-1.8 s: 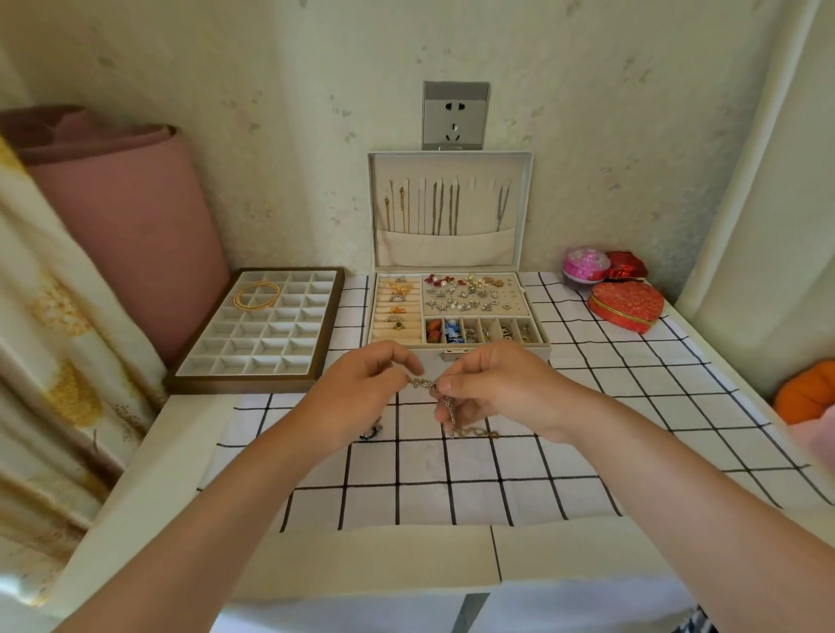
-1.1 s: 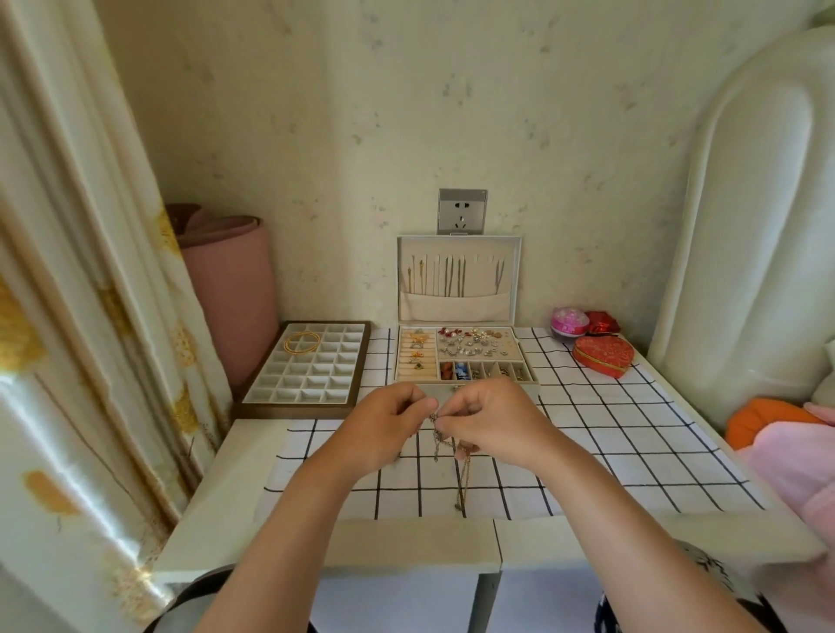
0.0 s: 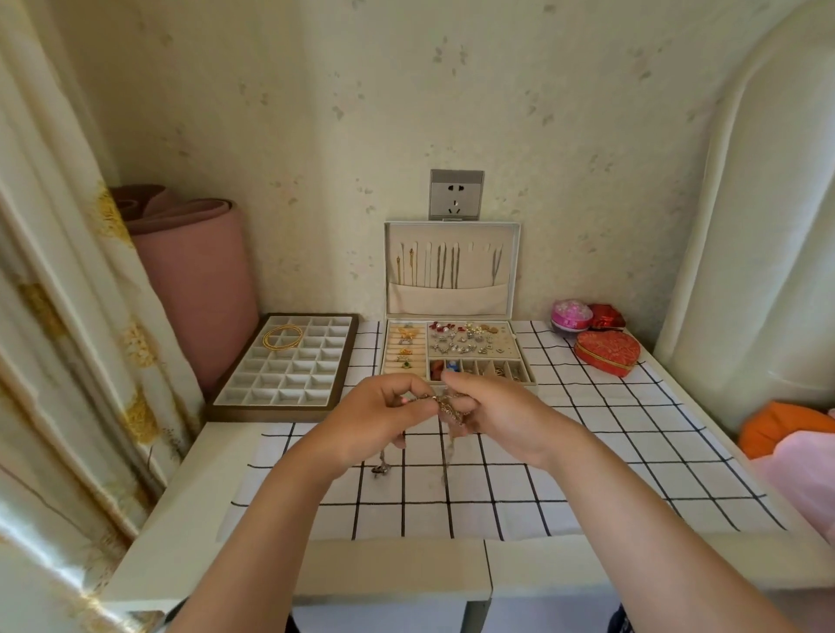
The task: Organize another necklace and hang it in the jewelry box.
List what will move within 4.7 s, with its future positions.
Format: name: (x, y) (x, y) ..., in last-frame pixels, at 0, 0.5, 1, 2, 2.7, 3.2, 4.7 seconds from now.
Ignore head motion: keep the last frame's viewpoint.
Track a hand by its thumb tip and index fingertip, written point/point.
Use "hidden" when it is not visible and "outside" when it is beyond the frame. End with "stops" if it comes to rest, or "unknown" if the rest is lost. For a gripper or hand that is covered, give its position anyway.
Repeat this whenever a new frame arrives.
tangled necklace chains with round pendant: (441, 412) (416, 427) (422, 406) (405, 413) (423, 401) (426, 436) (442, 426)
left hand: (435, 404)/(439, 410) (416, 386)/(426, 400) (410, 377)/(413, 396) (409, 372)/(426, 387) (409, 392)/(435, 390) (420, 424)/(433, 445) (455, 424)/(447, 411)
right hand: (440, 371)/(442, 399) (441, 396)/(433, 411) (438, 408)/(437, 420) (439, 398)/(422, 408) (437, 397)/(435, 399) (431, 422)/(426, 424) (464, 397)/(451, 398)

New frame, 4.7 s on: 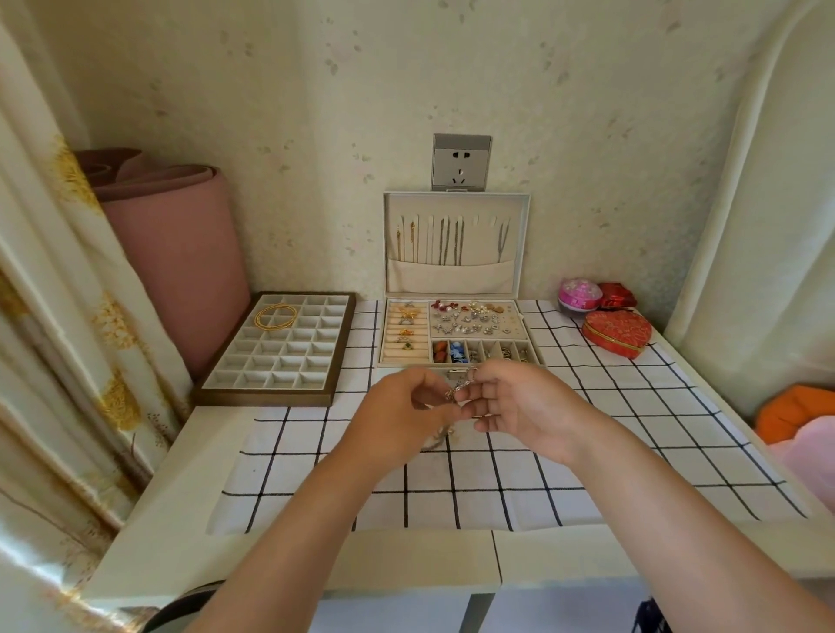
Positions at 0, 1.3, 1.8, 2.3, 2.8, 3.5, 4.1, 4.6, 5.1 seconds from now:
tangled necklace chains with round pendant: (447, 411) (449, 429) (451, 430) (451, 411) (452, 425) (449, 433) (447, 403) (441, 404) (487, 402)
left hand: (462, 409)/(453, 395) (452, 392)/(456, 395) (455, 396)/(457, 397) (435, 394)/(437, 407) (462, 387)/(461, 386) (438, 370)/(428, 401) (389, 343)/(377, 373) (398, 338)/(401, 350) (451, 387)/(464, 393)
right hand: (471, 380)/(457, 382) (459, 392)/(458, 396) (459, 391)/(456, 395) (470, 371)/(462, 382) (459, 379)/(453, 390) (455, 397)/(449, 412) (454, 400)/(439, 403) (443, 402)/(439, 397) (481, 349)/(474, 366)

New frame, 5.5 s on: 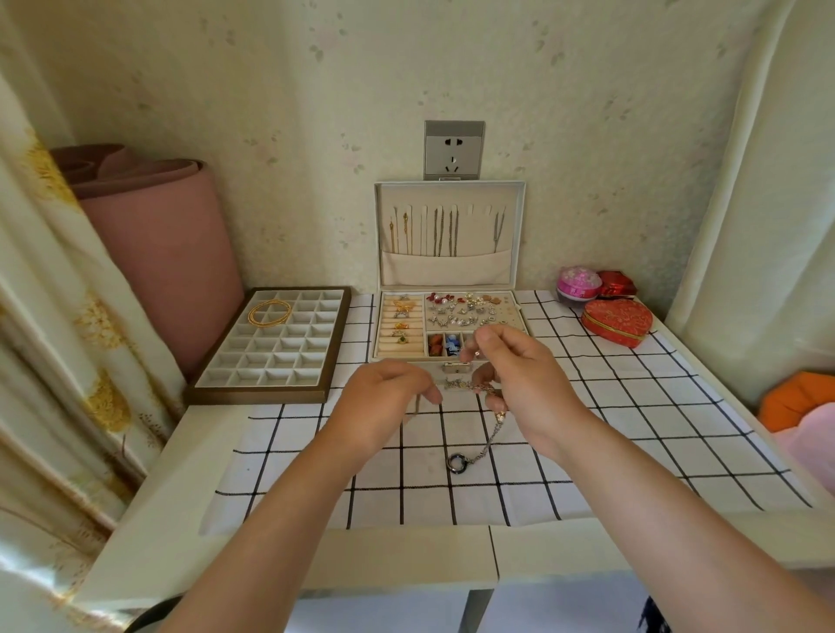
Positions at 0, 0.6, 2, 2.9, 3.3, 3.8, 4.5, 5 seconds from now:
tangled necklace chains with round pendant: (493, 410) (492, 403) (491, 403) (485, 406) (490, 406) (487, 407) (473, 411) (478, 416)
left hand: (430, 378)/(447, 393) (441, 393)/(452, 404) (441, 373)/(453, 381) (454, 371)/(461, 384) (463, 379)/(466, 376) (442, 366)/(447, 371) (432, 398)/(453, 383) (441, 402)/(454, 407)
right hand: (480, 331)/(466, 349) (467, 352)/(487, 363) (471, 351)/(459, 381) (467, 337)/(451, 387) (475, 327)/(454, 384) (474, 329)/(445, 380) (468, 347)/(466, 370) (468, 357)/(485, 389)

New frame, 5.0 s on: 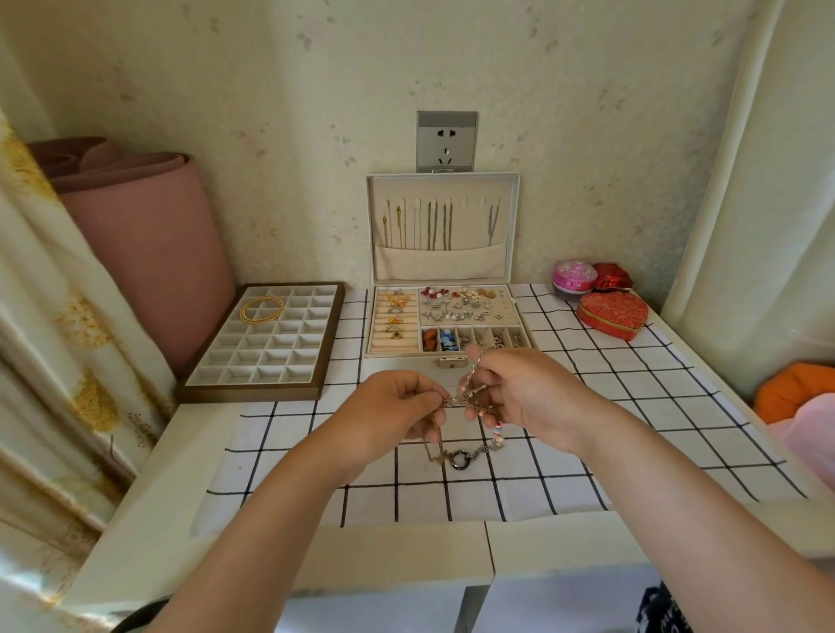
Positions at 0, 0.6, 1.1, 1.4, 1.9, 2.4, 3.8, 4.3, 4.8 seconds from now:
tangled necklace chains with round pendant: (472, 411) (472, 403) (473, 396) (475, 389) (443, 403) (438, 407) (445, 404) (473, 411) (456, 412)
left hand: (435, 398)/(448, 403) (421, 396)/(437, 406) (437, 390)/(461, 380) (461, 387)/(462, 381) (430, 371)/(442, 381) (424, 373)/(434, 395) (427, 381)/(437, 387) (433, 385)/(446, 390) (460, 382)/(465, 379)
right hand: (462, 352)/(479, 384) (454, 346)/(450, 367) (466, 327)/(495, 365) (473, 320)/(506, 368) (467, 342)/(455, 359) (443, 374)/(439, 383) (455, 352)/(482, 358) (453, 349)/(466, 363) (466, 362)/(473, 379)

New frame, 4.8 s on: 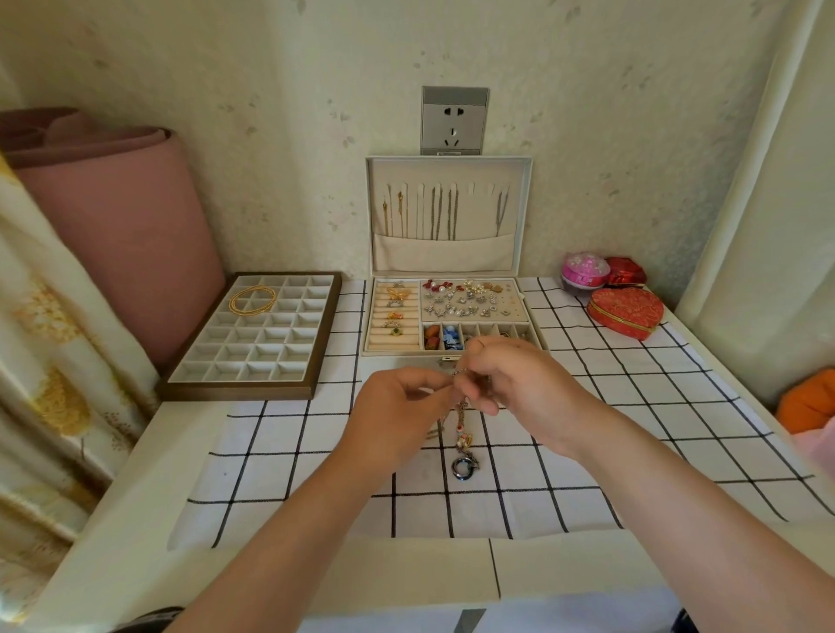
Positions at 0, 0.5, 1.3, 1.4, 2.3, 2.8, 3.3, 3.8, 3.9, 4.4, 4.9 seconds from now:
tangled necklace chains with round pendant: (461, 420) (457, 422) (448, 418) (447, 418) (447, 424) (447, 421) (443, 420) (405, 430) (406, 430) (460, 423) (471, 415)
left hand: (465, 386)/(471, 383) (458, 394)/(453, 395) (451, 387)/(450, 376) (451, 384)/(457, 369) (441, 402)/(444, 403) (439, 394)/(448, 403) (426, 386)/(437, 391) (365, 374)/(368, 384) (358, 379)/(356, 389) (445, 417)/(455, 420) (447, 403)/(456, 420)
right hand: (473, 366)/(481, 385) (454, 376)/(459, 396) (455, 365)/(448, 384) (461, 361)/(450, 380) (447, 393)/(446, 395) (452, 376)/(453, 388) (448, 379)/(450, 389) (430, 454)/(448, 438) (435, 456)/(445, 444) (480, 379)/(470, 397) (529, 387)/(526, 394)

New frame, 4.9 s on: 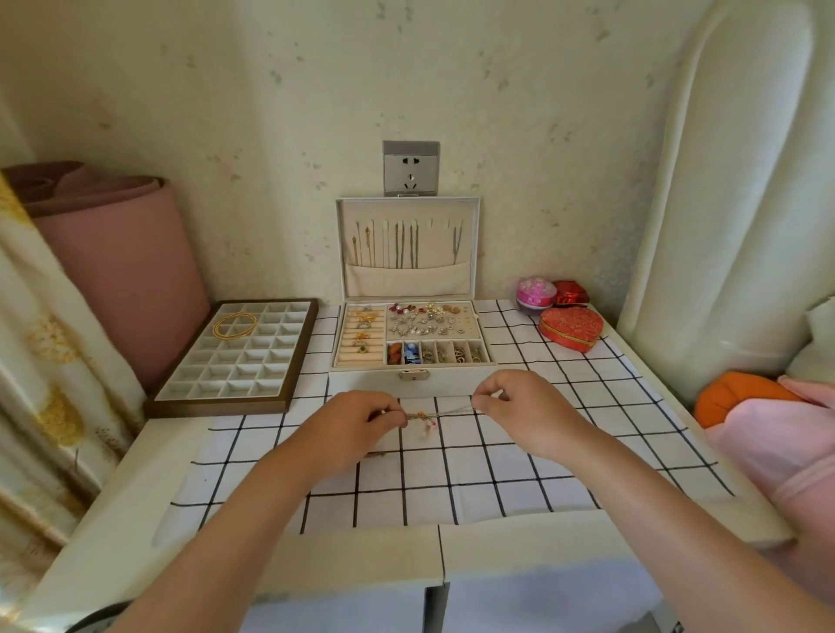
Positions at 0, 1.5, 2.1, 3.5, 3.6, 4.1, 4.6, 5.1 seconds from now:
tangled necklace chains with round pendant: (424, 419) (434, 394) (430, 407) (447, 407) (445, 403) (442, 399) (444, 417) (418, 405)
left hand: (403, 409)/(411, 424) (422, 386)/(430, 388) (418, 388)/(429, 400) (440, 401)/(441, 409) (434, 399)/(437, 406) (454, 397)/(438, 409) (421, 397)/(436, 405) (404, 371)/(409, 387)
right hand: (473, 393)/(472, 400) (458, 396)/(453, 414) (457, 392)/(449, 393) (435, 419)/(434, 416) (438, 414)/(437, 415) (443, 403)/(446, 401) (448, 399)/(449, 398) (460, 379)/(453, 393)

